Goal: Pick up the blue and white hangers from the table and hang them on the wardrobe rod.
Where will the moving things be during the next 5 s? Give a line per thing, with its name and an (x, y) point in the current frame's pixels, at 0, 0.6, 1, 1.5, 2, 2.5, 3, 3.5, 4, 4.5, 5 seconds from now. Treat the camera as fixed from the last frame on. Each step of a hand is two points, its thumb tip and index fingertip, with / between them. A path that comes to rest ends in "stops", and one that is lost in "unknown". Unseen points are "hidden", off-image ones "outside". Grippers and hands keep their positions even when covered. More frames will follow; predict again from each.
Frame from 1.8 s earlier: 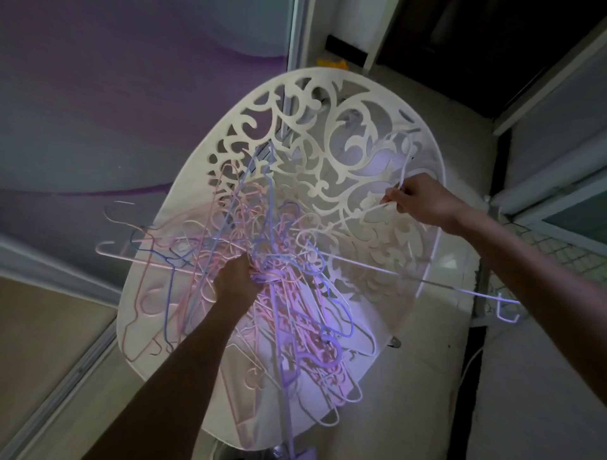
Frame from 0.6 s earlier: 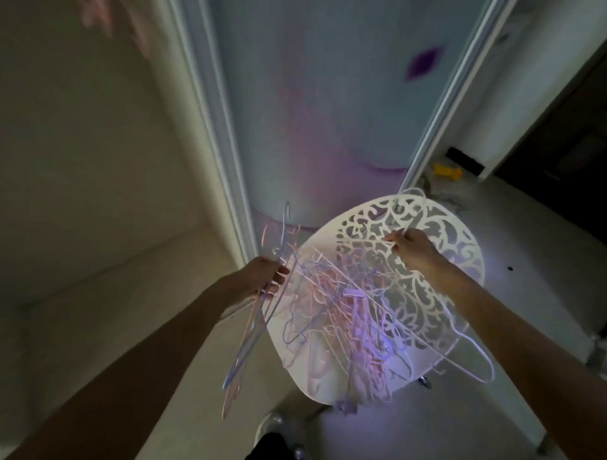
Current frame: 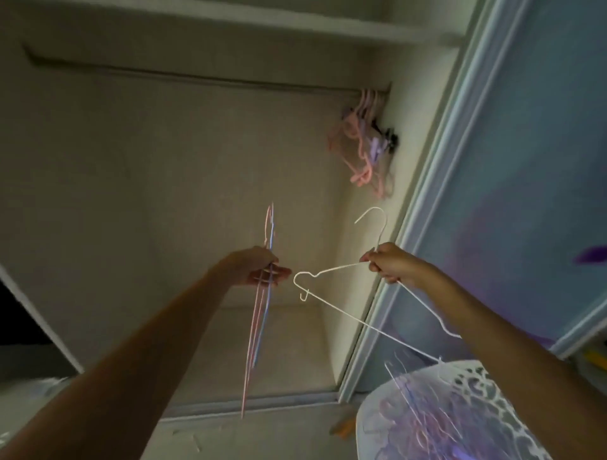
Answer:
white wire hanger: (375, 296) (329, 188) (334, 152) (320, 160) (319, 151) (345, 158) (344, 152) stops
blue wire hanger: (265, 294) (262, 194) (268, 179) (267, 169) (278, 170) (285, 178) (284, 183) (325, 152) (324, 161) (307, 155) (341, 163)
pink wire hanger: (257, 308) (251, 198) (265, 180) (263, 170) (269, 173) (273, 178) (282, 183) (274, 169) stops
left hand: (277, 261)/(280, 262) (259, 155)/(263, 156) (272, 141)/(275, 141) (272, 135)/(274, 133) (279, 137)/(282, 136) (287, 144)/(288, 141) (299, 143)/(300, 144) (275, 131)/(274, 128) (275, 134)/(274, 130) (282, 131)/(282, 128) (285, 133)/(284, 131)
right hand: (369, 255)/(362, 263) (328, 140)/(320, 147) (322, 117)/(321, 117) (318, 109)/(326, 110) (326, 100)/(324, 79) (348, 98)/(351, 80) (289, 151)/(284, 153) (333, 128)/(328, 126) (325, 141)/(321, 143) (325, 88)/(329, 76) (342, 103)/(345, 95)

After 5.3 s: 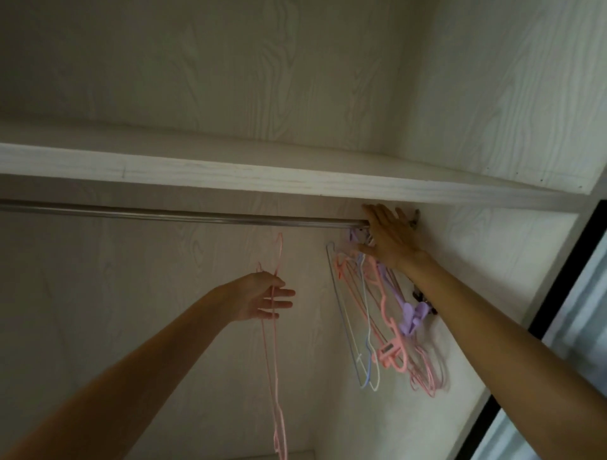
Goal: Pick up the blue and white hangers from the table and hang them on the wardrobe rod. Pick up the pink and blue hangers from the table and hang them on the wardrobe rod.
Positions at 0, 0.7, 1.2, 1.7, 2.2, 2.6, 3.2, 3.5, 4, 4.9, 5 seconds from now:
pink wire hanger: (272, 346) (322, 350) (340, 312) (340, 315) (352, 314) (350, 319) (352, 322) (352, 322) (352, 322) hidden hidden
left hand: (284, 288)/(284, 290) (327, 279)/(324, 289) (275, 243)/(279, 205) (277, 245)/(279, 205) (276, 246)/(279, 205) (276, 250)/(279, 207) (274, 263)/(278, 219) (271, 311)/(276, 284) outside outside outside
right hand: (356, 242)/(365, 205) (312, 305)/(312, 322) (334, 277)/(338, 289) (337, 227)/(346, 209) (357, 244)/(361, 218) (358, 245)/(363, 211) (356, 261)/(350, 244) (356, 321)/(346, 314) outside outside outside

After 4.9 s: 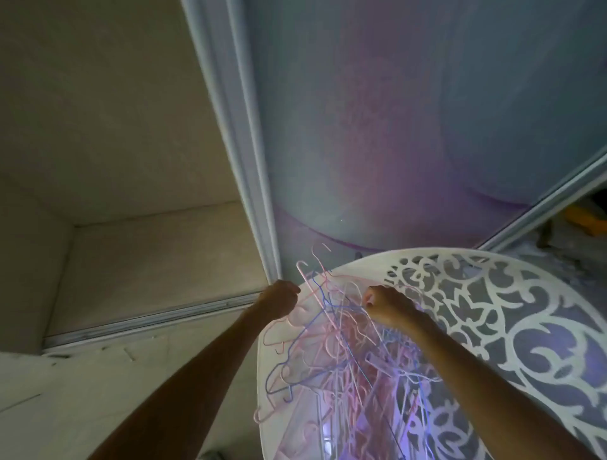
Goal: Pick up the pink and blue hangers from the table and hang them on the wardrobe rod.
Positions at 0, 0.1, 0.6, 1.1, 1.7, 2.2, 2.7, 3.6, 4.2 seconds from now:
blue wire hanger: (327, 346) (327, 346) (340, 348) (340, 349) (336, 334) (320, 329) (322, 328) (264, 322) (230, 334)
pink wire hanger: (318, 356) (318, 356) (318, 356) (326, 351) (326, 342) (315, 340) (316, 339) (269, 308) (229, 320)
left hand: (308, 296)/(305, 293) (302, 305)/(302, 298) (315, 326)/(315, 325) (305, 336)/(311, 329) (315, 328)/(315, 320) (292, 329)/(303, 324) (270, 365)/(274, 359) (249, 332)/(254, 321) (216, 356)/(220, 353)
right hand: (368, 302)/(366, 300) (370, 318)/(373, 306) (366, 316)/(361, 302) (367, 328)/(366, 313) (356, 304)/(348, 304) (333, 305)/(331, 302) (332, 304)/(334, 304) (323, 369)/(320, 371) (279, 380)/(275, 381)

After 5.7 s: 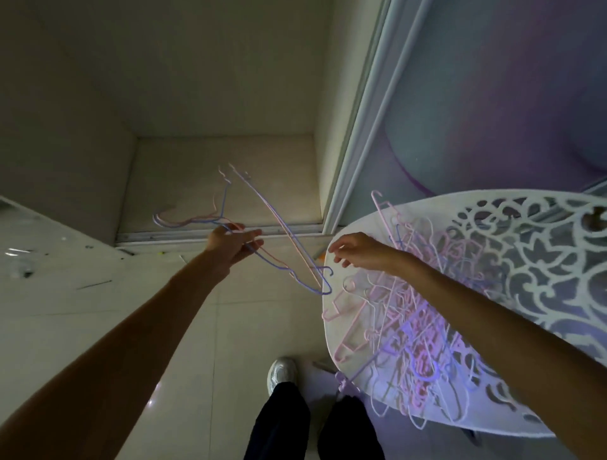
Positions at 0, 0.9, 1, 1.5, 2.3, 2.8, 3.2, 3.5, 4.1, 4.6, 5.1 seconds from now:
blue wire hanger: (261, 232) outside outside hidden outside outside outside outside outside outside outside
pink wire hanger: (258, 226) outside outside outside outside outside outside outside outside outside outside
right hand: (335, 251)/(330, 254) outside outside unknown

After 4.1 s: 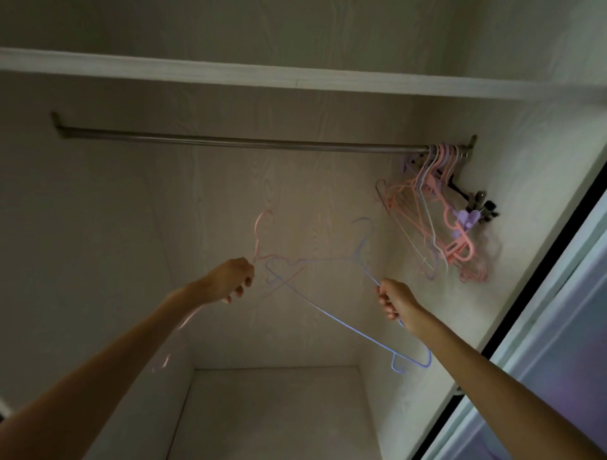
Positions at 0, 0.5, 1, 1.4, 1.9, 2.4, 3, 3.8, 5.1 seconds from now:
blue wire hanger: (353, 299) (338, 308) (350, 294) (352, 329) (409, 307) (388, 228) (381, 227) (375, 224) (410, 218)
pink wire hanger: (232, 294) (220, 309) (231, 288) (233, 296) (233, 310) (281, 254) (286, 245) (294, 239) (403, 207)
left hand: (252, 271)/(253, 280) (245, 255)/(241, 270) (251, 251)/(253, 273) (257, 246)/(268, 258) (255, 258)/(253, 259) (296, 202)/(303, 203) (300, 204)/(306, 206) (311, 199)/(315, 200) (338, 156)/(331, 139)
right hand: (382, 293)/(378, 293) (345, 277)/(335, 276) (349, 260)/(340, 263) (339, 282)/(333, 286) (379, 256)/(383, 254) (377, 177)/(373, 173) (376, 183)/(371, 183) (390, 159)/(388, 134) (401, 183)/(395, 185)

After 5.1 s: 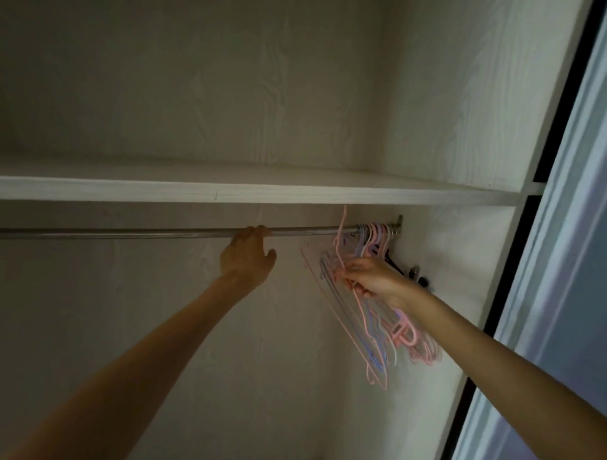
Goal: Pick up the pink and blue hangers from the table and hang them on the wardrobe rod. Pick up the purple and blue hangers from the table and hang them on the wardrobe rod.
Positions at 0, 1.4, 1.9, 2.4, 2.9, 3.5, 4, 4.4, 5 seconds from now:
pink wire hanger: (346, 304) (330, 305) (286, 296) (297, 305) (350, 305) (354, 308) hidden hidden hidden
left hand: (275, 247)/(268, 229) (269, 257)/(268, 218) (270, 259)/(270, 218) (269, 258)/(270, 216) (274, 264)/(271, 220) (332, 414)/(333, 397) outside outside outside
right hand: (342, 273)/(336, 275) (328, 287)/(326, 299) (319, 233)/(311, 225) (296, 241)/(295, 224) (350, 245)/(351, 226) (417, 427)/(402, 419) outside outside outside

